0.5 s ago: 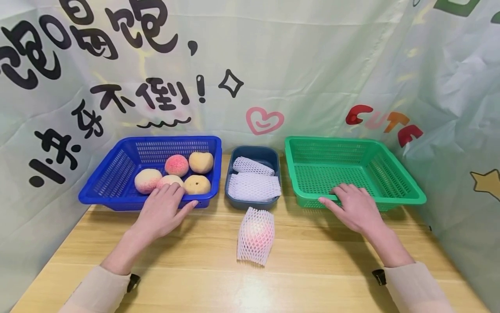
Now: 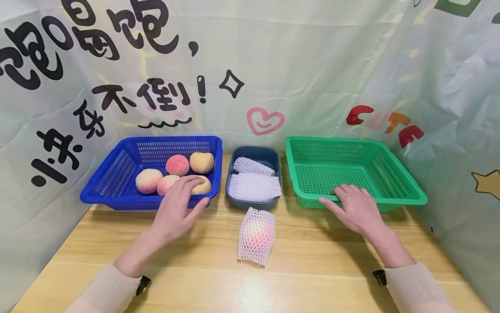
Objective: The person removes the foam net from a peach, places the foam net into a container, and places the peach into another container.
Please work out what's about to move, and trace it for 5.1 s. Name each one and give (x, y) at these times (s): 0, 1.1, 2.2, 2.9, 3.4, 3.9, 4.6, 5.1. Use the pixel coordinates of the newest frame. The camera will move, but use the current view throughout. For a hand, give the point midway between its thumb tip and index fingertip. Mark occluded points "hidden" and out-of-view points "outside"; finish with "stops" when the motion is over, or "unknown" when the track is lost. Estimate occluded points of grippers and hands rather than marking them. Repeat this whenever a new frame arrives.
pink and yellow peach: (257, 234) (256, 235) (256, 217) (254, 180) (252, 180) (256, 183) (260, 186) (264, 187)
white foam net sleeve: (256, 237) (257, 238) (257, 223) (258, 183) (256, 182) (257, 184) (261, 187) (262, 189)
left hand: (209, 191) (269, 235) (267, 217) (263, 183) (259, 183) (265, 187) (250, 170) (255, 178)
right hand: (333, 198) (332, 199) (330, 199) (308, 174) (271, 173) (267, 176) (271, 179) (271, 179)

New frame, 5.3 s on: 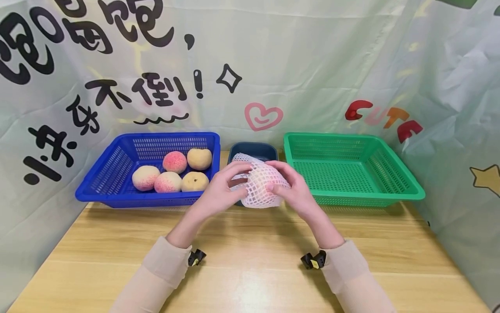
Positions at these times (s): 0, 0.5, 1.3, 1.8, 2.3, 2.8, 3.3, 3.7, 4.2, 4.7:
pink and yellow peach: (264, 183) (261, 184) (257, 182) (253, 179) (250, 175) (222, 160) (168, 153) (138, 154) (132, 152) (137, 155)
white foam net sleeve: (263, 185) (262, 188) (264, 187) (268, 182) (274, 180) (278, 156) (256, 141) (254, 147) (252, 154) (247, 160)
left hand: (255, 180) (256, 186) (254, 184) (254, 179) (254, 175) (224, 160) (169, 151) (142, 150) (133, 148) (140, 153)
right hand: (270, 175) (267, 179) (269, 176) (274, 175) (282, 171) (292, 151) (269, 132) (268, 137) (268, 145) (256, 159)

